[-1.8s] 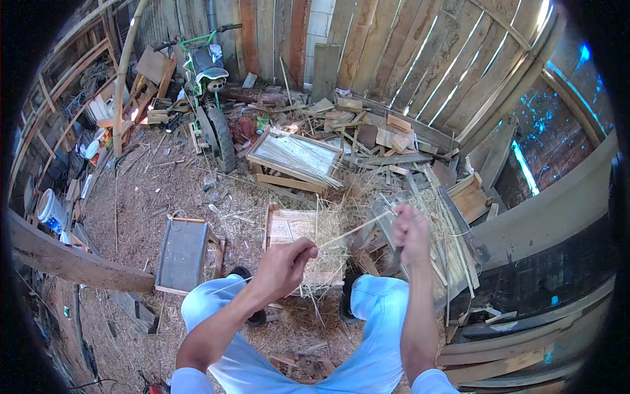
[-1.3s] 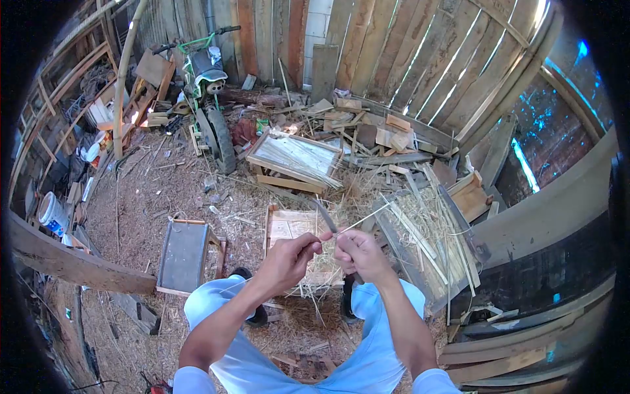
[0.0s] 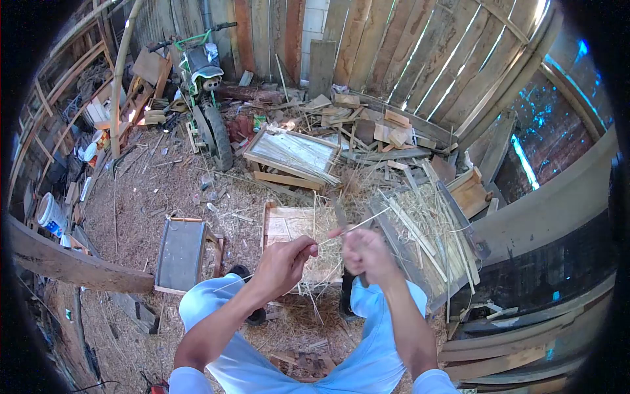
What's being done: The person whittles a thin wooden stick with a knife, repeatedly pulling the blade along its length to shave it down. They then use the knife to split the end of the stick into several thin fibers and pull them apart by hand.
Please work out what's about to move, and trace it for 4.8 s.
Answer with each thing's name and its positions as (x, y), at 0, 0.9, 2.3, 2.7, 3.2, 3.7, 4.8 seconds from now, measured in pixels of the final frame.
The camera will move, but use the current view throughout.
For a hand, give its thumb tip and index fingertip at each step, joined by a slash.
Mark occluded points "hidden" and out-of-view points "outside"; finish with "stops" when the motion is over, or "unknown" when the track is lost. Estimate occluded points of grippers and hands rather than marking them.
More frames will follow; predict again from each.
knife with curved blade: (348, 236) (325, 221) (334, 225) (319, 234) (325, 236) (343, 225) (348, 224)
thin wooden stick: (320, 243) (286, 192) (348, 192) (330, 226) (342, 224) (345, 224) (347, 227)
left hand: (309, 248)/(311, 247) (291, 198)/(293, 194) (296, 223)/(297, 222) (314, 235)/(314, 234) (318, 237)/(321, 237) (320, 243)/(319, 246) (320, 248)/(316, 243)
right hand: (348, 232)/(333, 237) (314, 233)/(315, 231) (336, 227)/(332, 211) (325, 234)/(312, 228) (329, 236)/(316, 240) (348, 225)/(336, 228) (351, 227)/(336, 226)

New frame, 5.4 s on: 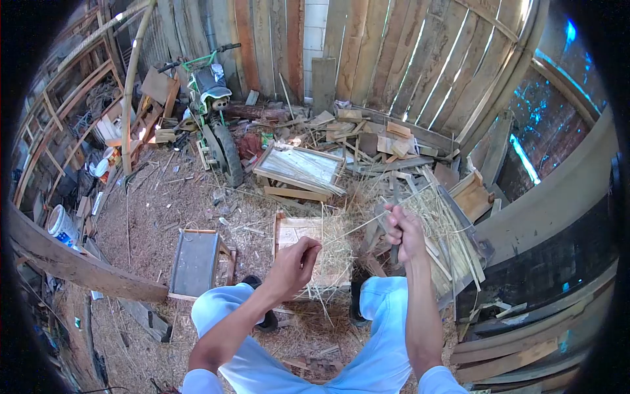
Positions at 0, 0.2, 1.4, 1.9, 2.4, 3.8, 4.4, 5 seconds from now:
knife with curved blade: (396, 212) (333, 243) (352, 231) (340, 235) (376, 225) (335, 238) (339, 240) (350, 236)
thin wooden stick: (354, 230) (372, 211) (356, 223) (352, 220) (356, 229) (357, 220) (356, 220) (355, 227)
left hand: (319, 248)/(317, 243) (324, 244)/(325, 246) (323, 249)/(323, 258) (320, 246)/(323, 255) (316, 251)/(317, 262) (317, 249)/(322, 260) (308, 254)/(308, 265) (302, 257)/(298, 266)
right hand: (394, 207)/(382, 204) (339, 241)/(328, 240) (355, 228)/(345, 231) (344, 231)/(333, 234) (379, 216)/(369, 216) (338, 237)/(327, 243) (340, 239)/(328, 242) (352, 234)/(338, 232)

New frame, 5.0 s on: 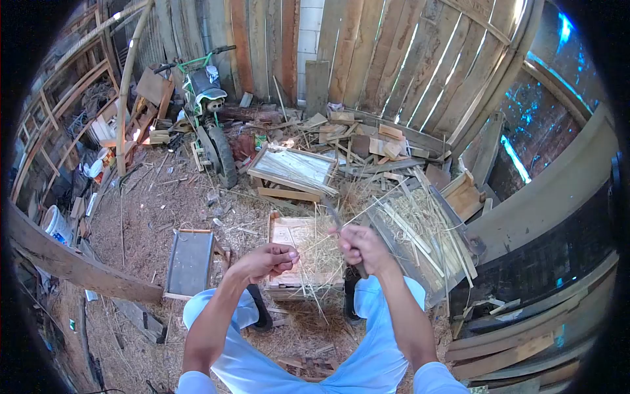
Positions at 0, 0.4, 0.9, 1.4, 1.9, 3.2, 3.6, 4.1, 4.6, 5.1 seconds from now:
knife with curved blade: (344, 231) (388, 222) (368, 213) (319, 217) (323, 228) (339, 226) (355, 217) (364, 223) (344, 225) (333, 236)
thin wooden stick: (348, 223) (340, 232) (298, 177) (268, 174) (238, 176) (323, 245) (317, 246) (318, 253) (321, 254) (320, 243)
left hand: (297, 253)/(293, 262) (291, 253)/(287, 261) (282, 218)/(286, 220) (294, 209)/(296, 206) (256, 190)/(258, 188) (326, 240)/(329, 236) (323, 239)/(325, 238) (324, 244)/(325, 245) (328, 247)/(333, 247) (325, 237)/(328, 237)
right hand: (345, 229)/(332, 229) (393, 206)/(381, 205) (361, 220)/(359, 211) (311, 224)/(311, 223) (320, 235)/(321, 233) (329, 227)/(328, 226) (358, 207)/(345, 208) (363, 211)/(353, 211) (347, 228)/(334, 228) (335, 234)/(331, 244)

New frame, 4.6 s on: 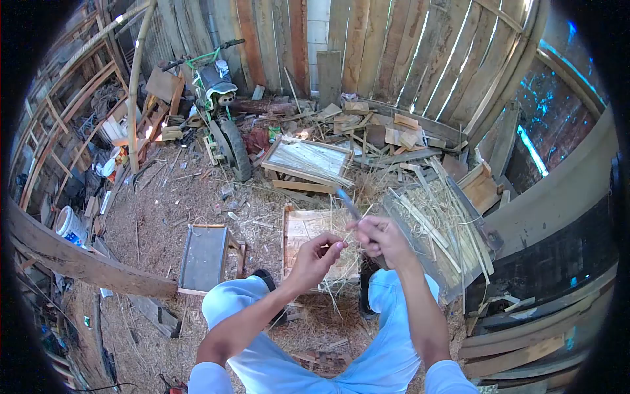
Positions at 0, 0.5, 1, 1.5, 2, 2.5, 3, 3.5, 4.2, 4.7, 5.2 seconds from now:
knife with curved blade: (359, 220) (347, 231) (371, 220) (396, 219) (355, 226) (355, 226) (384, 219) (383, 216) (362, 226) (363, 219) (388, 205)
thin wooden stick: (335, 250) (334, 238) (336, 251) (335, 255) (314, 239) (316, 242) (319, 243) (322, 252) (327, 244) (326, 243) (324, 248)
left hand: (343, 243)/(347, 243) (339, 232)/(342, 232) (342, 245)/(345, 245) (344, 249)/(347, 249) (326, 226)/(331, 215) (327, 231)/(334, 217) (331, 236)/(337, 218) (334, 242)/(344, 224) (334, 241)/(343, 224) (336, 234)/(346, 216) (336, 238)/(346, 219)
right hand: (362, 223)/(349, 223) (350, 229)/(346, 239) (373, 216)/(368, 229) (388, 207)/(383, 219) (357, 226)/(354, 214) (358, 228)/(351, 207) (374, 215)/(374, 198) (373, 216)/(371, 199) (362, 228)/(358, 214) (364, 221)/(361, 205) (385, 203)/(386, 189)

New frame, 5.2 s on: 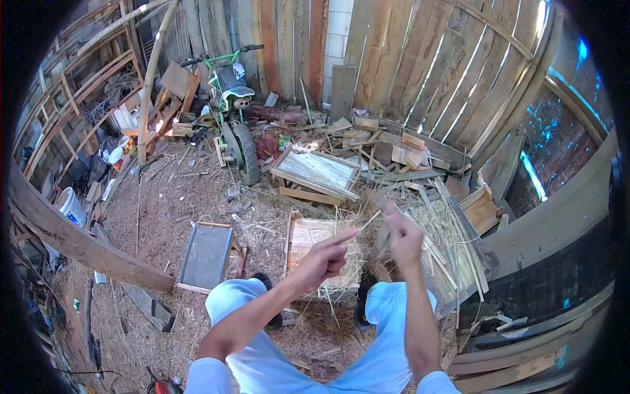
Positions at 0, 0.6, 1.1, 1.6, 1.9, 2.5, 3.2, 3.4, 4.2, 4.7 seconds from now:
knife with curved blade: (395, 219) (371, 229) (375, 224) (360, 238) (380, 221) (387, 220) (382, 216) (388, 225) (387, 228) (379, 224)
left hand: (346, 245)/(355, 228) (343, 242)/(352, 226) (345, 239)/(356, 224) (340, 236)/(344, 237) (347, 241)/(349, 246) (349, 246)/(350, 251) (344, 240)/(345, 243) (343, 240)/(345, 242) (342, 239)/(343, 241) (347, 238)/(348, 241)
right hand: (392, 216)/(394, 204) (374, 233)/(370, 217) (375, 226)/(375, 211) (361, 240)/(356, 225) (379, 225)/(378, 208) (385, 220)/(385, 206) (378, 223)/(375, 209) (385, 224)/(385, 209) (382, 226)/(382, 214) (378, 224)/(377, 212)

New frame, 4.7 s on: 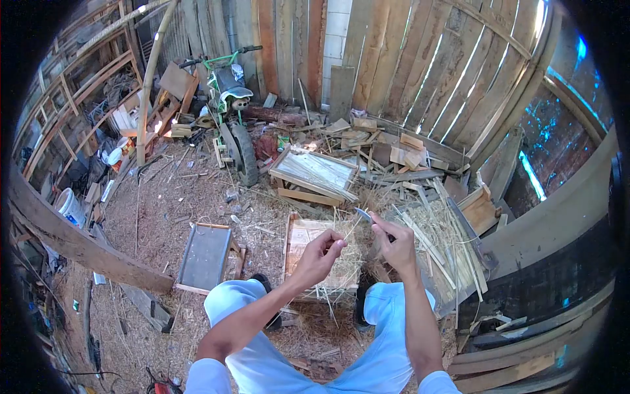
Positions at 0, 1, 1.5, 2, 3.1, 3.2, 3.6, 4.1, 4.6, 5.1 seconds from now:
knife with curved blade: (377, 225) (390, 222) (370, 232) (412, 231) (404, 230) (426, 224) (368, 230) (357, 235) (404, 225) (358, 237)
thin wooden stick: (335, 250) (339, 250) (342, 248) (327, 241) (331, 243) (324, 237) (334, 237) (334, 238) (321, 224) (309, 204)
left hand: (345, 239)/(346, 242) (346, 244)/(348, 245) (349, 245)/(347, 247) (328, 243)/(327, 248) (333, 243)/(333, 244) (323, 239)/(323, 240) (334, 239)/(333, 235) (336, 239)/(334, 236) (320, 224)/(319, 224) (315, 206)/(316, 204)
right hand: (375, 225)/(375, 212) (390, 216)/(378, 212) (374, 227)/(359, 232) (422, 213)/(411, 212) (406, 212)/(394, 211) (430, 210)/(419, 207) (372, 226)/(359, 222) (359, 232)/(346, 230) (398, 219)/(395, 214) (345, 242)/(344, 240)

